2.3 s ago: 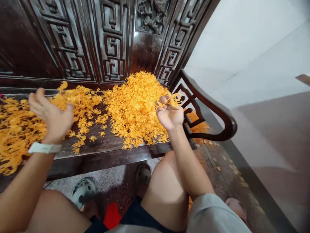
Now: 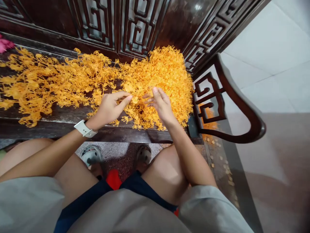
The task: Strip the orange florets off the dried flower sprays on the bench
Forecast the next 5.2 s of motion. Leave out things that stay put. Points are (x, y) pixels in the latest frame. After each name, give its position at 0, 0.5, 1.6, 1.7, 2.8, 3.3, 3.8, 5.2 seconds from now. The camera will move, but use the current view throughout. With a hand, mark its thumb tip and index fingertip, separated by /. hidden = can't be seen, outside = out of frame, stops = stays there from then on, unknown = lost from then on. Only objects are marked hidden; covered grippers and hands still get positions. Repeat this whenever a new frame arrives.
orange flower spray: (135, 100) (121, 99) hidden hidden (118, 101) (126, 103) (115, 91) (114, 85)
left hand: (131, 97)/(132, 99) (116, 98)/(122, 101) unknown

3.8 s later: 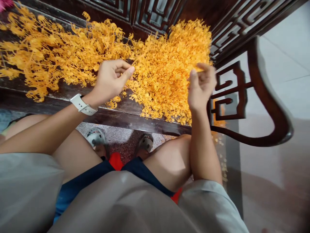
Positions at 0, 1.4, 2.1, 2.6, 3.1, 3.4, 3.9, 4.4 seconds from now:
orange flower spray: (128, 72) (128, 65) (130, 77) (136, 85) (116, 60) (117, 67) (120, 80) (123, 80)
left hand: (138, 70)/(134, 75) (137, 69)/(132, 73) (140, 77)/(136, 80) (142, 89)/(134, 93) (129, 66)/(123, 74) (131, 67)/(125, 78) (132, 73)/(125, 84) (134, 77)/(127, 85)
right hand: (192, 72)/(191, 70) (187, 74)/(183, 75) (149, 90)/(147, 96) (167, 74)/(167, 87) (200, 75)/(201, 69) (172, 76)/(165, 67) (159, 75)/(136, 88) (153, 80)/(148, 78)

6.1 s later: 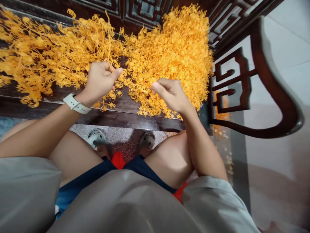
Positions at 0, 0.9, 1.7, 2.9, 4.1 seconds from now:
orange flower spray: (109, 65) (107, 64) (121, 74) (123, 73) (128, 90)
left hand: (128, 67)/(115, 78) (108, 41)/(105, 51) (131, 82)/(130, 78) (132, 83)/(131, 81) (133, 87)/(128, 88)
right hand: (151, 85)/(158, 94) (173, 73)/(180, 67) (142, 80)/(145, 88) (130, 86)/(135, 91) (130, 89)/(135, 92)

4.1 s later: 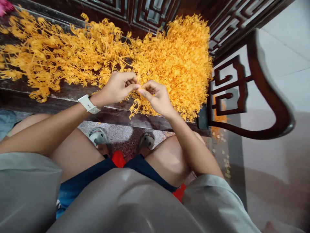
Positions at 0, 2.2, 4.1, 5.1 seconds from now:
orange flower spray: (136, 89) (126, 77) (131, 92) (125, 49)
left hand: (140, 86)/(136, 87) (149, 86)/(139, 93) (132, 61)/(136, 68) (124, 44)/(126, 52)
right hand: (139, 88)/(142, 91) (193, 60)/(177, 69) (184, 62)/(169, 62) (167, 64)/(170, 64)

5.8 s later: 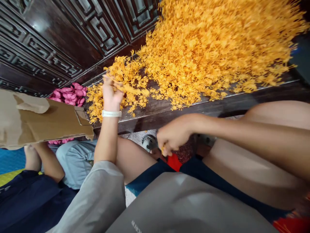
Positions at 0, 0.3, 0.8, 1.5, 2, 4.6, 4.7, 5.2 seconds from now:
orange flower spray: (122, 87) (112, 82) (139, 87) (148, 88) (137, 86) (134, 90) (133, 87) (135, 86)
left hand: (112, 75)/(110, 77) (95, 66)/(103, 71) (133, 75)/(135, 69) (146, 87)/(139, 73) (135, 86)/(127, 75) (134, 87)/(128, 82) (128, 84)/(125, 82) (132, 80)/(131, 80)
right hand: (166, 152)/(175, 152) (150, 95)/(154, 86) (145, 94)/(152, 88) (147, 71)/(161, 80) unknown

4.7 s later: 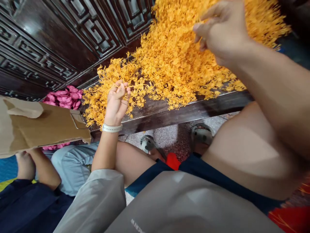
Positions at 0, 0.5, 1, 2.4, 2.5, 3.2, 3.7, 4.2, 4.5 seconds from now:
orange flower spray: (130, 87) (131, 87) (140, 88) (119, 80) (120, 80) (140, 83) (127, 84) (134, 89) (139, 95)
left hand: (125, 84)/(121, 82) (129, 80)/(128, 80) (147, 85)/(141, 87) (122, 78)/(116, 80) (125, 78)/(119, 79) (145, 85)/(142, 83) (124, 74)/(123, 85) (138, 81)/(133, 81) (145, 81)/(141, 85)
right hand: (169, 26)/(176, 45) (172, 67)/(166, 68) (142, 96)/(150, 100) (141, 80)/(147, 97) (149, 72)/(152, 83) (143, 89)/(150, 90) (138, 116)/(142, 115) (149, 78)/(153, 79) (142, 93)/(152, 94)

